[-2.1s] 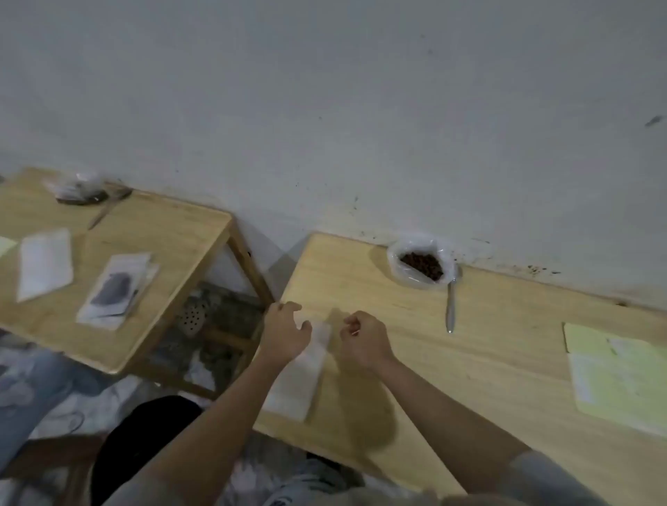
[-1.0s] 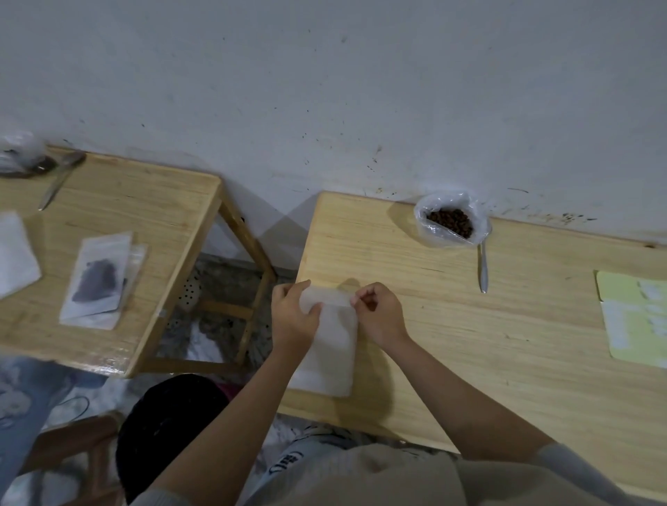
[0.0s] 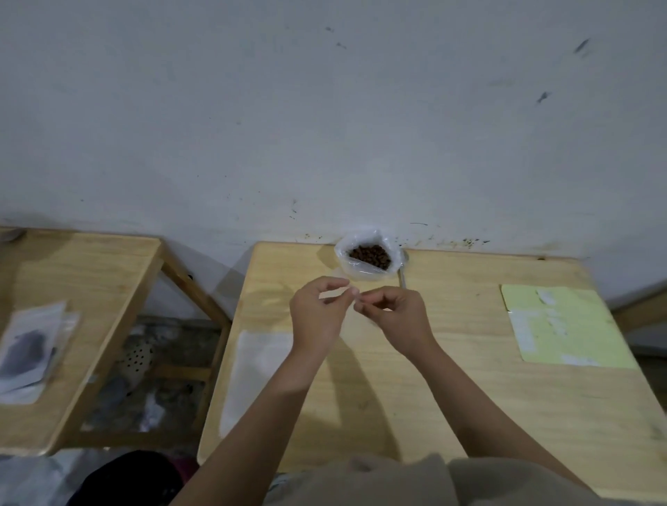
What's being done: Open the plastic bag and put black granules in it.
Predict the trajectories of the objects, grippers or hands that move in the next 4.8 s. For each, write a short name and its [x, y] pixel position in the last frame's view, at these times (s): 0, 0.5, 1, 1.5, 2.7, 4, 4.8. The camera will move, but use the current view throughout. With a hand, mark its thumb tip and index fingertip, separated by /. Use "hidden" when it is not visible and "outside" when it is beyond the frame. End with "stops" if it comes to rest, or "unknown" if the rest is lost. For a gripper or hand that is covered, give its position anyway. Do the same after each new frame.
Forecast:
translucent zip pouch: [352, 309] [369, 305] [370, 301] [369, 295] [363, 290] [356, 292] [351, 292]
left hand: [357, 287]/[349, 284] [366, 289]/[362, 279] [359, 290]/[355, 284] [358, 289]/[361, 272] [387, 320]/[348, 252] [371, 318]/[326, 263] [365, 312]/[337, 275]
right hand: [355, 305]/[357, 303] [367, 303]/[370, 303] [368, 300]/[377, 302] [373, 289]/[380, 289] [377, 289]/[386, 270] [380, 293]/[391, 285] [401, 284]/[410, 286]

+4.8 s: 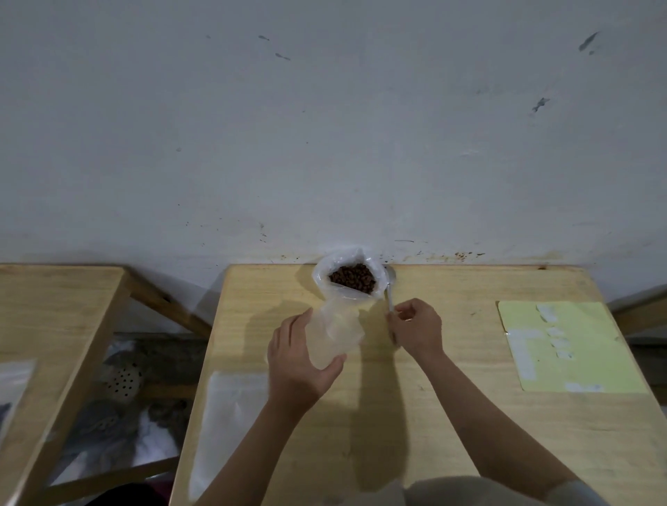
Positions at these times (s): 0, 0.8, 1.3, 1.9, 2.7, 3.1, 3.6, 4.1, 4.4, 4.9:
translucent zip pouch: [326, 334] [314, 320] [318, 315] [318, 316] [321, 315] [323, 312] [322, 313] [326, 309] [323, 307] [321, 311]
metal spoon: [390, 297] [426, 282] [381, 271] [395, 274] [396, 264] [381, 277] [390, 274] [383, 275] [386, 261] [378, 273]
left hand: [344, 355]/[311, 312] [334, 336]/[296, 301] [335, 334]/[298, 296] [336, 335]/[301, 297] [338, 324]/[303, 287] [341, 325]/[309, 289] [340, 326]/[307, 290] [345, 321]/[311, 281] [342, 320]/[307, 284] [339, 323]/[304, 292]
right hand: [386, 313]/[395, 314] [441, 274]/[436, 278] [398, 269]/[393, 270] [424, 275]/[419, 275] [418, 266]/[413, 263] [397, 279]/[392, 277] [413, 275]/[409, 278] [402, 269]/[398, 272] [409, 260]/[404, 260] [394, 276]/[390, 277]

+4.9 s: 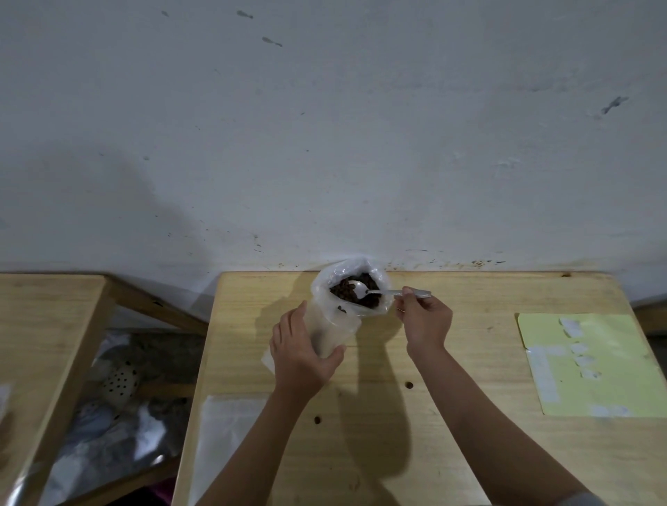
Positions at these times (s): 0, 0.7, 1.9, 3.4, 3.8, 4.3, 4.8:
translucent zip pouch: [324, 332] [332, 333] [327, 330] [340, 466] [335, 490] outside outside
left hand: [344, 347]/[304, 309] [351, 349]/[311, 302] [355, 346]/[299, 304] [308, 407]/[306, 418] [303, 420]/[306, 438] [326, 451]/[323, 452] [340, 454]/[337, 451]
right hand: [405, 290]/[401, 293] [421, 293]/[417, 296] [409, 303]/[411, 298] [389, 403]/[386, 427] [368, 429]/[366, 442] [359, 451]/[354, 451] [360, 454]/[358, 458]

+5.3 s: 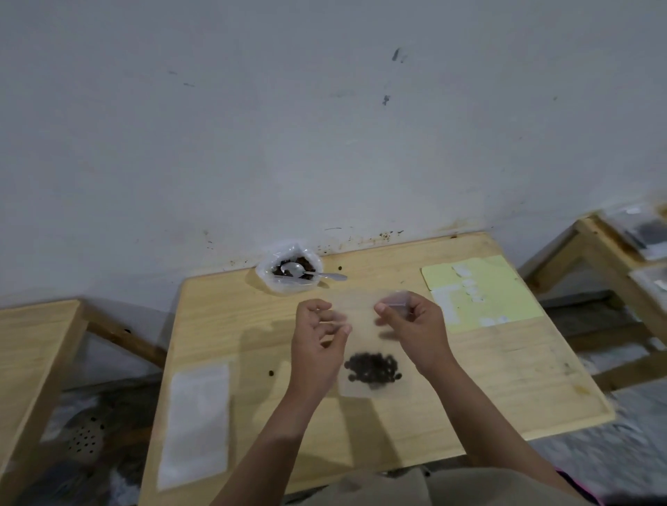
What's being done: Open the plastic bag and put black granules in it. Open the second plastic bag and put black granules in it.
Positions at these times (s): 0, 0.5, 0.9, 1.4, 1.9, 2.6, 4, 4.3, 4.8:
translucent zip pouch: [369, 346] [422, 349] [418, 357] stops
translucent zip pouch: [196, 425] [196, 425] [196, 425] [196, 425] [209, 421] [207, 422] [243, 313] [237, 319] [226, 324]
left hand: [348, 327]/[332, 307] [407, 342]/[393, 316] [409, 352]/[400, 331] [286, 373]/[278, 357] [199, 415]/[185, 391] [199, 415]/[184, 390] [239, 299]/[234, 289] [234, 304]/[225, 293] [229, 311]/[221, 304]
right hand: [377, 305]/[379, 304] [433, 337]/[432, 321] [434, 351]/[431, 330] [333, 365]/[329, 353] [219, 394]/[222, 396] [214, 383]/[214, 382] [237, 311]/[245, 316] [237, 303]/[240, 306] [240, 312]/[238, 301]

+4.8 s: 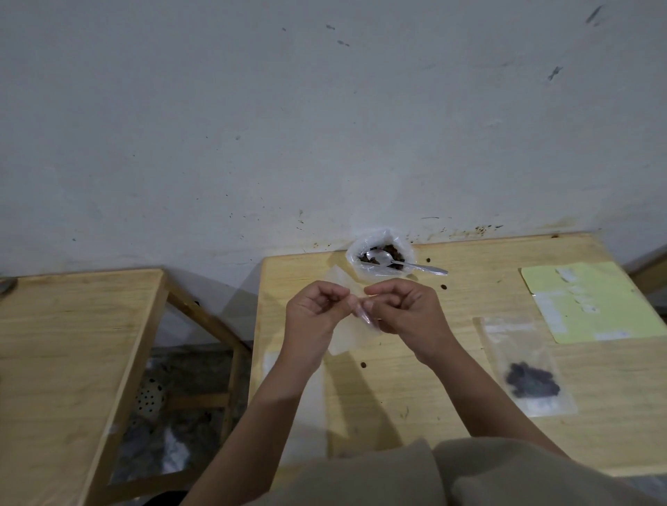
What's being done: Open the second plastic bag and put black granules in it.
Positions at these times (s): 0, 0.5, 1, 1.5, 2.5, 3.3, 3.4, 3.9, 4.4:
translucent zip pouch: [345, 315] [317, 328] [319, 326] [344, 355] [355, 338] [363, 318] [360, 320] [358, 319] [368, 303]
left hand: [353, 302]/[347, 295] [353, 304]/[355, 280] [347, 302]/[351, 283] [357, 315]/[355, 302] [353, 313]/[368, 298] [382, 360]/[339, 278] [377, 358]/[334, 281] [385, 351]/[333, 281] [388, 322]/[350, 277]
right hand: [365, 305]/[366, 294] [370, 303]/[362, 294] [367, 304]/[359, 295] [367, 321]/[363, 316] [384, 307]/[369, 302] [375, 310]/[391, 287] [373, 313]/[389, 290] [368, 318]/[379, 289] [427, 285]/[429, 291]

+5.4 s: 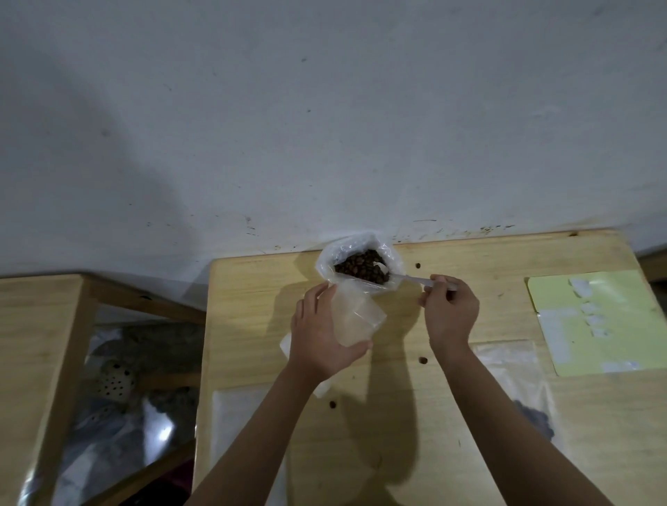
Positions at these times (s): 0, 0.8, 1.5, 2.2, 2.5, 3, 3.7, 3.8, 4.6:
metal spoon: [411, 279] [417, 296] [400, 284] [417, 282] [416, 289] [414, 275] [410, 281] [413, 281] [400, 285]
left hand: [371, 342]/[335, 283] [368, 339]/[327, 281] [367, 336]/[330, 281] [359, 337]/[320, 283] [359, 333]/[317, 282] [359, 333]/[317, 281] [360, 333]/[323, 280] [358, 333]/[322, 279] [365, 342]/[312, 286]
right hand: [440, 280]/[431, 277] [458, 285]/[446, 287] [423, 282]/[412, 282] [454, 282]/[443, 281] [453, 281]/[442, 282] [449, 271]/[439, 267] [437, 283]/[429, 282] [446, 282]/[438, 281] [425, 279]/[417, 281]

